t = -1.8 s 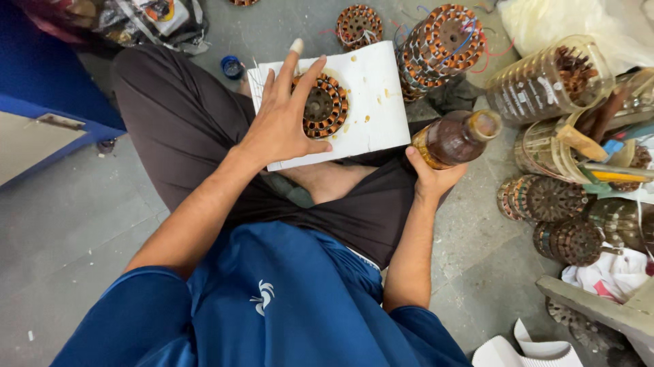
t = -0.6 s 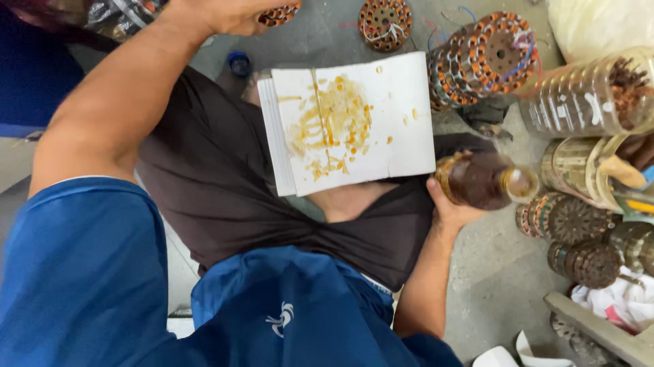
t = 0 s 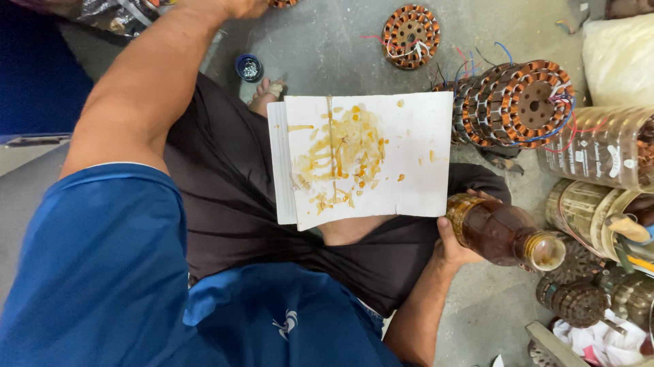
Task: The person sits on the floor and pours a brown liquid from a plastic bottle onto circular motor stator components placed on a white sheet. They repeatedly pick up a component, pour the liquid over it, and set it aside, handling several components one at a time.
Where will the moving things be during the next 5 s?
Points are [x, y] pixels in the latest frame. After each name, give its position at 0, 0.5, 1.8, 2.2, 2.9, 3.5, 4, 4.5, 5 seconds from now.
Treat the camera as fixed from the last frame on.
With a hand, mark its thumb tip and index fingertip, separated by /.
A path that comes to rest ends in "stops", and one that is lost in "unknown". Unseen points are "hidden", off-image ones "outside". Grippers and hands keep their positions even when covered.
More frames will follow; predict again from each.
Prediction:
plastic bottle of brown liquid: [498, 232] [498, 240] [514, 245] [506, 246] [506, 241] [526, 279] [462, 187] [384, 175] [383, 174]
copper-wound motor stator: [411, 37] [411, 37] [386, 141] [366, 169] [342, 159] stops
left hand: [274, 35]/[309, 3] [322, 50]/[348, 5] [394, 189]/[389, 110] [359, 214]/[377, 144] [325, 184]/[316, 97] [268, 107]/[290, 108] [301, 158]/[305, 122] [305, 167]/[304, 121] [305, 169]/[303, 124]
right hand: [442, 215]/[501, 203] [444, 222]/[505, 208] [454, 231]/[512, 215] [447, 234]/[509, 222] [450, 227]/[516, 223] [458, 248]/[541, 251] [396, 193]/[467, 173] [405, 194]/[413, 163] [412, 196]/[416, 163]

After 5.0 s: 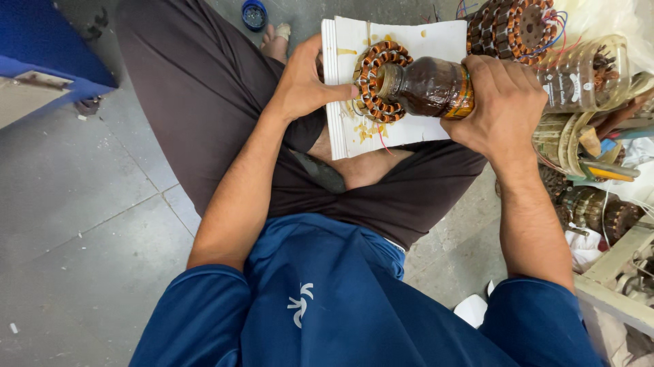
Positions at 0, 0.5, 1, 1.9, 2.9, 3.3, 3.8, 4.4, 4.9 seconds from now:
plastic bottle of brown liquid: [431, 89] [428, 87] [441, 69] [446, 63] [462, 74] [464, 81] [463, 84] [466, 101] [461, 111]
right hand: [457, 106]/[470, 67] [453, 103]/[465, 67] [467, 91]/[481, 55] [472, 89]/[487, 51] [486, 99]/[503, 67] [486, 102]/[505, 72] [480, 105]/[501, 75] [485, 120]/[503, 85] [485, 126]/[501, 96]

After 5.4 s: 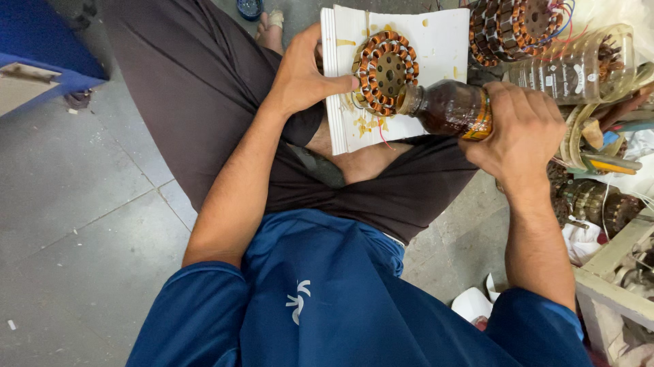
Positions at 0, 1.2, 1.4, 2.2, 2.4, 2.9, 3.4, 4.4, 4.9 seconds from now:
plastic bottle of brown liquid: [453, 109] [436, 106] [436, 103] [436, 89] [433, 85] [426, 75] [431, 63] [440, 40] [452, 40]
right hand: [478, 124]/[494, 93] [459, 118]/[475, 88] [458, 116]/[472, 82] [465, 99]/[476, 67] [462, 97]/[472, 63] [460, 91]/[467, 52] [469, 82]/[473, 43] [477, 64]/[483, 26] [492, 66]/[496, 30]

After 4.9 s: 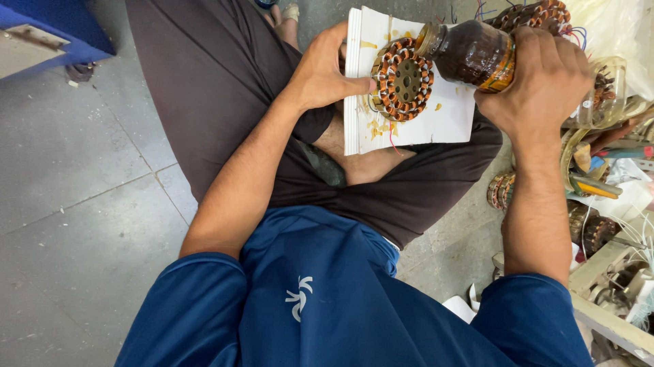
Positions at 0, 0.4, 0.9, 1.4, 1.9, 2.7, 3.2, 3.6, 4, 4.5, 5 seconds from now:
plastic bottle of brown liquid: [473, 54] [480, 64] [486, 78] [485, 94] [481, 108] [468, 125] [457, 129] [452, 126] [446, 121] [442, 108] [440, 89]
right hand: [507, 84]/[517, 50] [511, 92]/[522, 62] [511, 104]/[526, 78] [511, 118]/[527, 93] [501, 129]/[519, 106] [488, 144]/[506, 117] [475, 146]/[494, 114] [470, 145]/[489, 113] [467, 142]/[483, 108] [461, 128]/[478, 98] [464, 109]/[478, 77]

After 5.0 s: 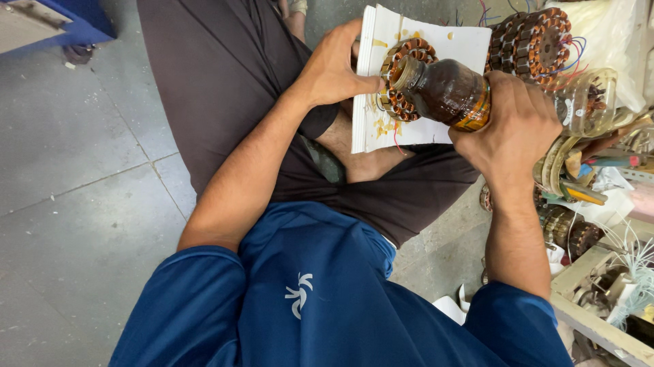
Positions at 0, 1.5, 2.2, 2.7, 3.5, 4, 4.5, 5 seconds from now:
plastic bottle of brown liquid: [450, 93] [528, 157] [519, 153] [523, 144] [483, 102] [502, 140] [527, 167] [534, 167]
stained stack of white sheets: [421, 82] [432, 102] stops
copper-wound motor stator: [409, 79] [479, 105] [511, 92] outside hidden hidden outside outside
copper-wound motor stator with red and blue leads: [550, 44] [550, 44] [550, 44] [550, 44] [550, 44] [550, 44] [535, 98] [605, 108]
left hand: [378, 81]/[380, 34] [407, 139]/[484, 46] [441, 112]/[520, 14] outside [432, 56]/[472, 23] [476, 65]/[538, 16] [508, 106]/[510, 83] [555, 133]/[633, 66]
right hand: [472, 114]/[488, 83] [486, 143]/[517, 139] [478, 145]/[512, 139] [480, 137]/[517, 132] [454, 125]/[487, 107] [470, 154]/[508, 141] [493, 162]/[523, 159] [502, 161]/[531, 157]

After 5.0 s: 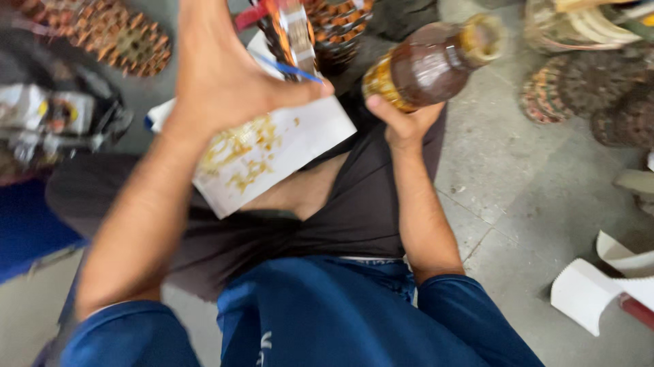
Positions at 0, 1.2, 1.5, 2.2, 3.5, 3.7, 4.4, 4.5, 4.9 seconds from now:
plastic bottle of brown liquid: [427, 67] [396, 64] [402, 64] [308, 59] [226, 92] [227, 90] [249, 83] [253, 83] [264, 85]
stained stack of white sheets: [261, 133] [261, 133] [261, 133] [244, 125] [249, 116] stops
copper-wound motor stator with red and blue leads: [291, 39] [200, 145] [207, 135] stops
left hand: [319, 79]/outside [240, 178]/[149, 106] [209, 151]/[123, 110] [164, 146]/[157, 130] [185, 154]/[151, 124] stops
right hand: [374, 102]/[423, 55] [347, 97]/[385, 56] [350, 97]/[388, 58] [285, 111]/[322, 44] [266, 96]/[221, 67] [269, 95]/[224, 65] [277, 92]/[248, 56] [282, 92]/[252, 56] [294, 97]/[264, 59]

